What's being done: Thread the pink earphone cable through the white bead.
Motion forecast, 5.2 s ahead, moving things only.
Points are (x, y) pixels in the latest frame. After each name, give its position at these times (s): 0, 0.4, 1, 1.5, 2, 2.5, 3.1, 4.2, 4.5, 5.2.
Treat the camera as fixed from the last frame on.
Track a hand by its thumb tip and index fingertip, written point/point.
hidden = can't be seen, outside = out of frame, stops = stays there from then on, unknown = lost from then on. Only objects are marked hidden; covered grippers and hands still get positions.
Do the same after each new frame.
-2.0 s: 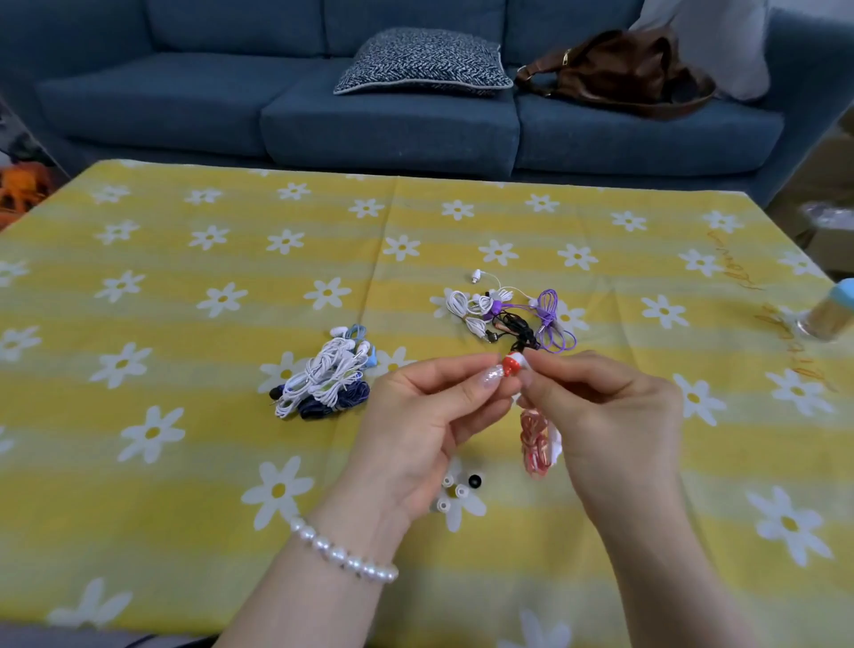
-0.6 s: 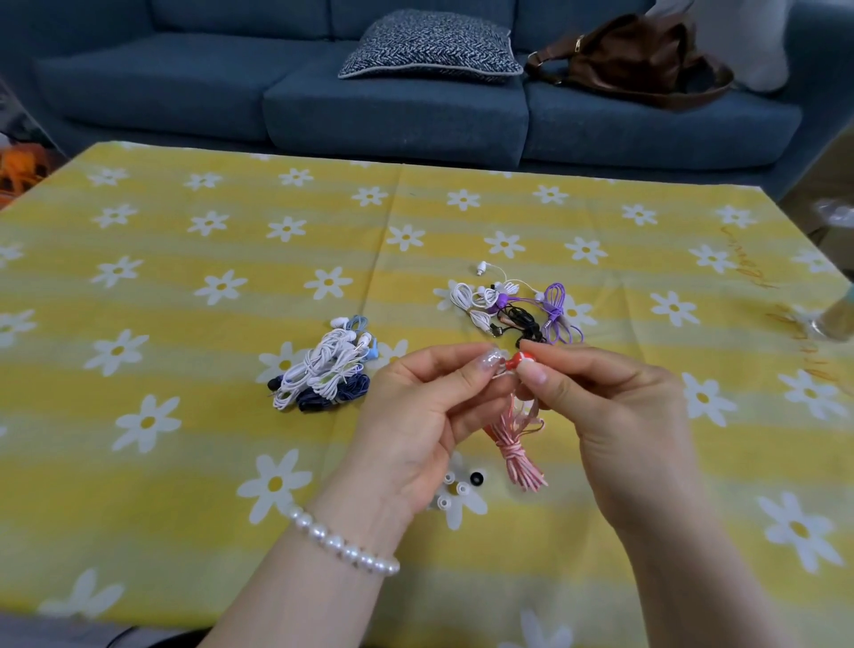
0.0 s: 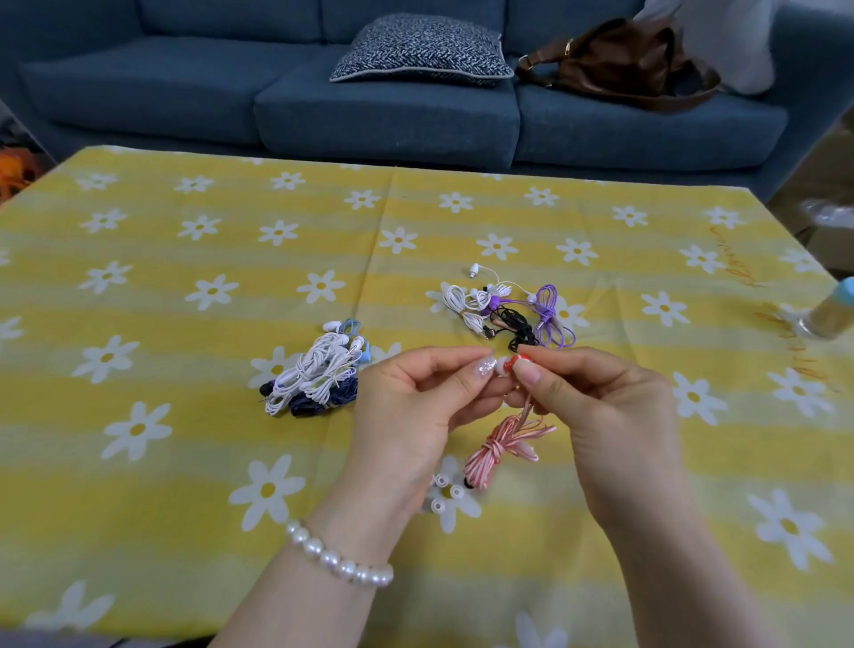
pink earphones with bundled cable: (504, 438) (510, 434) (522, 439) (520, 442) (510, 436) (501, 448) (532, 434) (532, 437) (506, 450) (513, 441)
white bead-like ear tip: (502, 366) (505, 366) (511, 356) (507, 359) (504, 359) (508, 354) (512, 348) (522, 350) (525, 347) (515, 350)
left hand: (494, 367)/(498, 352) (495, 368)/(502, 348) (502, 365)/(514, 341) (506, 367)/(516, 345) (492, 365)/(508, 347) (495, 378)/(502, 355) (517, 368)/(528, 340) (521, 379)/(537, 337) (514, 371)/(536, 329) (512, 360)/(526, 342)
right hand: (511, 368)/(513, 353) (511, 370)/(517, 354) (516, 360)/(518, 344) (511, 364)/(515, 348) (506, 365)/(511, 345) (518, 377)/(506, 348) (516, 355)/(527, 341) (520, 357)/(526, 349) (528, 363)/(522, 348) (516, 366)/(516, 341)

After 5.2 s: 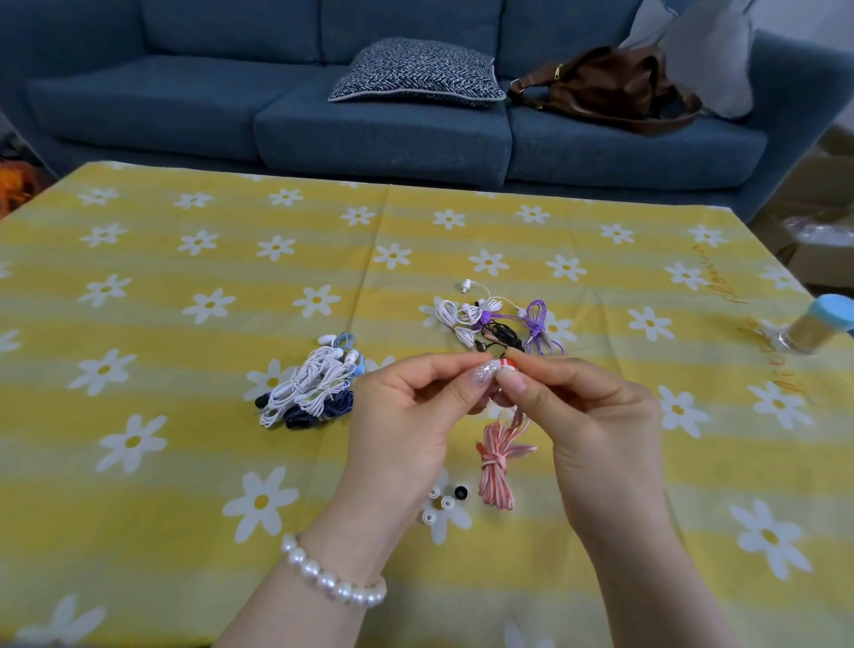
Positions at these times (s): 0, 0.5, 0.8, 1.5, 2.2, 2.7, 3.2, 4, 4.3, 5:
pink earphones with bundled cable: (498, 452) (492, 464) (504, 437) (503, 432) (497, 405) (476, 385) (496, 405) (507, 443) (499, 443) (527, 434)
white bead-like ear tip: (500, 365) (493, 367) (510, 358) (556, 337) (607, 332) (553, 384) hidden hidden hidden (503, 466)
left hand: (497, 375)/(510, 357) (489, 376)/(508, 362) (495, 380)/(507, 361) (469, 350)/(495, 378) (503, 401)/(532, 410) (471, 372)/(502, 392) (490, 390)/(508, 408) (520, 386)/(522, 361) (510, 393)/(517, 385) (429, 499)/(437, 491)
right hand: (500, 380)/(500, 356) (503, 382)/(501, 359) (504, 383)/(499, 358) (574, 359)/(551, 338) (619, 337)/(609, 332) (542, 420)/(555, 353) (581, 392)/(549, 356) (521, 393)/(508, 372) (503, 388)/(499, 363) (565, 353)/(562, 350)

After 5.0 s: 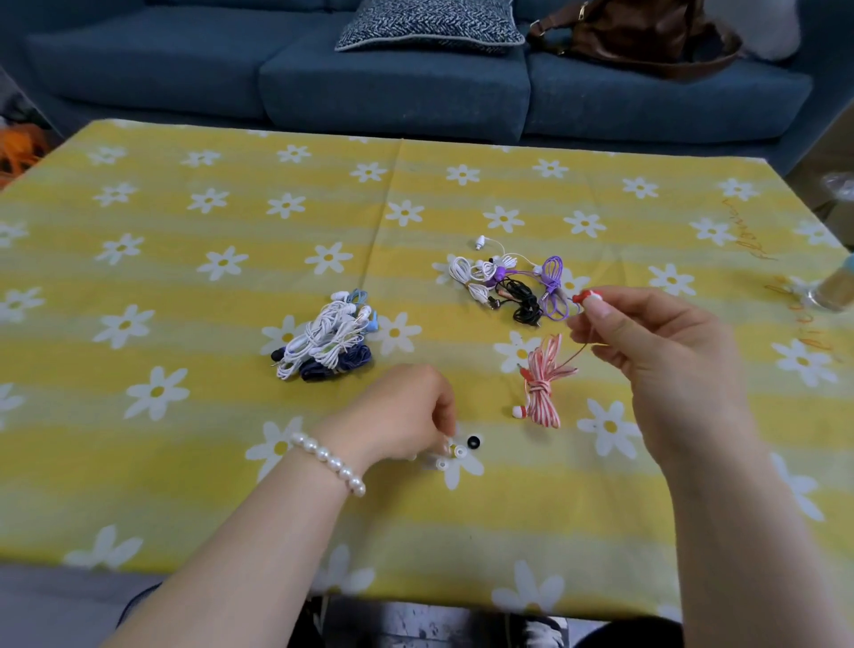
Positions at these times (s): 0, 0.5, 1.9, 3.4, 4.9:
pink earphones with bundled cable: (542, 381) (546, 384) (530, 403) (513, 407) (528, 398)
white bead-like ear tip: (459, 452) (466, 441) (526, 307) (527, 300) hidden
left hand: (442, 447)/(450, 439) (465, 434)/(466, 434) (517, 337)/(530, 317) (520, 328)/(528, 307) (526, 325)/(534, 306)
right hand: (583, 299)/(581, 295) (578, 302)/(571, 299) (549, 335)/(532, 313) (531, 313)/(532, 295) (537, 322)/(537, 301)

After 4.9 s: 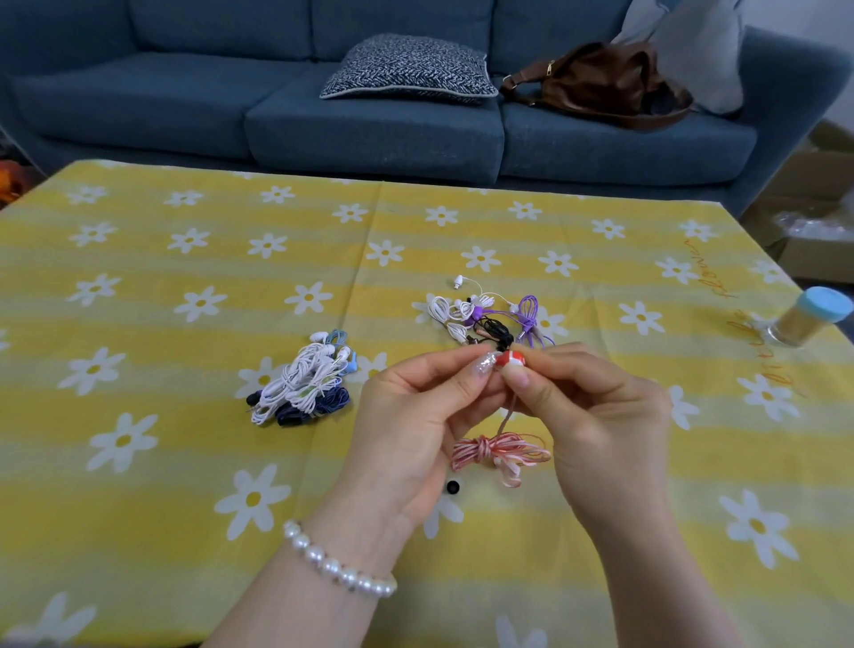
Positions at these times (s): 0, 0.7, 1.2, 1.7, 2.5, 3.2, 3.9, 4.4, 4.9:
pink earphones with bundled cable: (500, 449) (496, 469) (517, 468) (505, 477) (529, 451) (503, 484) (507, 466) (522, 459) (511, 455)
white bead-like ear tip: hidden (508, 356) (512, 362) (517, 358) (525, 350) (512, 355) hidden hidden (509, 363)
left hand: (496, 376)/(504, 356) (492, 363)/(507, 338) (499, 366)/(511, 347) (499, 378)/(509, 354) (518, 371)/(516, 331) (503, 373)/(518, 348) (507, 387)/(517, 384) (511, 379)/(526, 366) (503, 373)/(518, 365)
right hand: (508, 372)/(506, 352) (510, 362)/(509, 356) (509, 374)/(514, 366) (516, 376)/(507, 363) (524, 361)/(528, 356) (509, 369)/(509, 364) (504, 391)/(506, 359) (515, 382)/(511, 362) (519, 378)/(518, 356)

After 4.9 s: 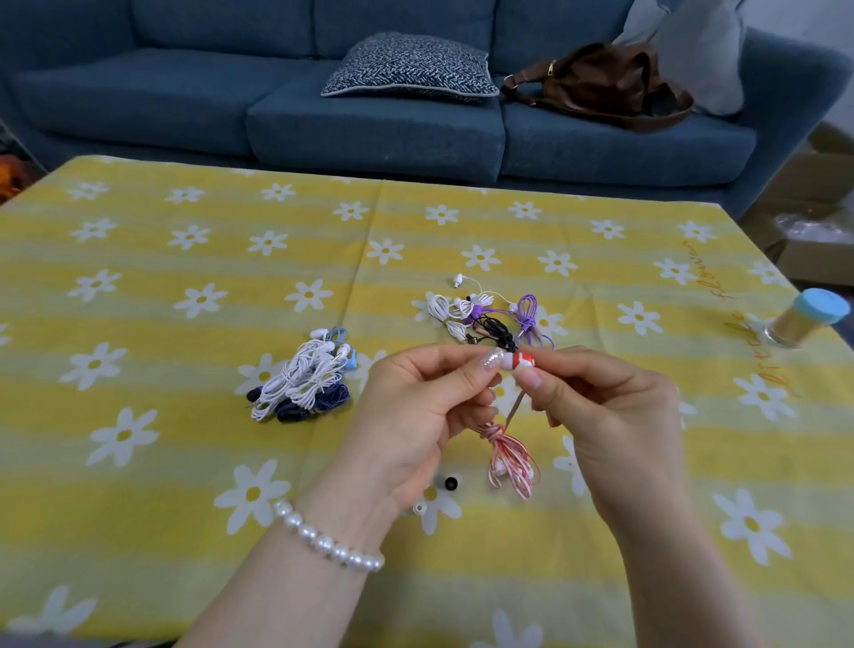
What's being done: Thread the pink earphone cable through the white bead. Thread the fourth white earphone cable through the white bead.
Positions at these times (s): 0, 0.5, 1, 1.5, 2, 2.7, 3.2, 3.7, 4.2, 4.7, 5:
pink earphones with bundled cable: (508, 450) (505, 418) (506, 435) (337, 378) (307, 344) (288, 387) stops
white earphones with bundled cable: (446, 311) (446, 311) (446, 311) (446, 311) (446, 311) (446, 311) (438, 309) (459, 357) (500, 305) (499, 322) (521, 364)
white bead-like ear tip: (507, 361) (554, 329) (585, 319) hidden hidden hidden hidden hidden hidden hidden hidden
left hand: (501, 370)/(516, 363) (459, 336)/(467, 350) (510, 385)/(553, 423) (373, 331)/(389, 308) (304, 357)/(311, 296) (408, 360)/(402, 324) (397, 340)/(397, 319) (449, 326)/(480, 326) (488, 395)/(495, 373) (476, 353)/(516, 362) (468, 373)/(493, 369)
right hand: (517, 375)/(516, 353) (567, 350)/(552, 333) (600, 347)/(576, 322) (512, 362)/(505, 377) (470, 382)/(474, 403) (450, 362)/(453, 345) (455, 313)/(458, 345) (515, 332)/(501, 355) (558, 327)/(548, 332) (531, 331)/(538, 349) (551, 335)/(572, 364)

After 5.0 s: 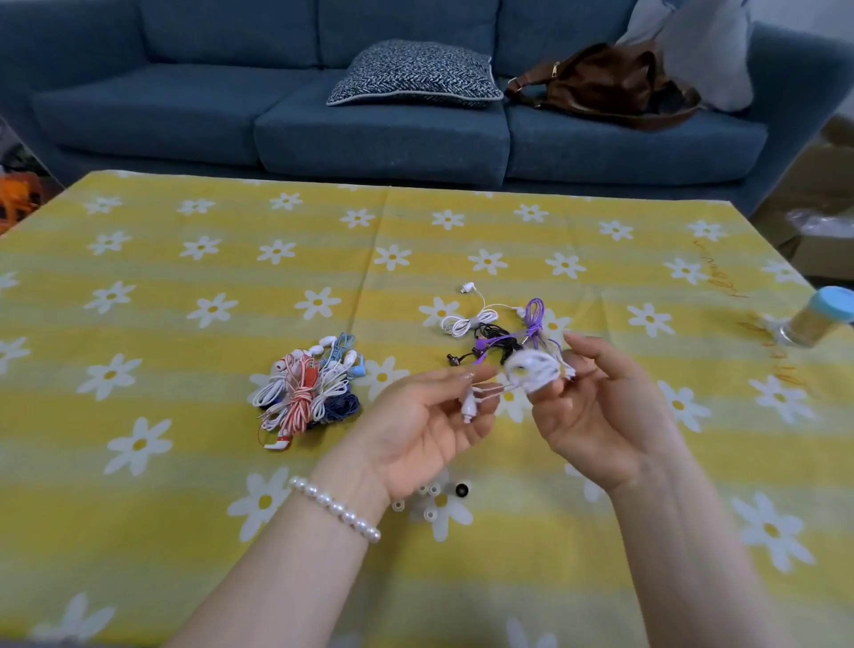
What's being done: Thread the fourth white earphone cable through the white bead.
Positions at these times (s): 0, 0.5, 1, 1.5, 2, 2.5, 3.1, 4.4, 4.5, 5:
white earphones with bundled cable: (530, 370) (510, 440) (514, 439) (560, 443) (552, 444) (528, 440) (537, 440) (528, 439) (526, 438) (503, 444)
white bead-like ear tip: (434, 489) (434, 489) (434, 489) (434, 489) (437, 492) (454, 443) (478, 372) (482, 371) (483, 370) (481, 360)
left hand: (477, 380)/(501, 375) (485, 385)/(484, 369) (476, 365)/(465, 355) (429, 453)/(438, 447) (425, 481)/(437, 479) (484, 402)/(476, 380) (474, 384)/(485, 370) (478, 380)/(487, 368) (477, 381)/(487, 367) (478, 371)/(489, 360)
right hand: (559, 341)/(581, 369) (499, 408)/(484, 386) (474, 374)/(466, 368) (513, 355)/(506, 368) (509, 360)/(504, 373) (489, 378)/(490, 381) (490, 368)/(486, 376) (487, 364)/(482, 370) (487, 364)/(482, 370) (493, 359)/(478, 364)

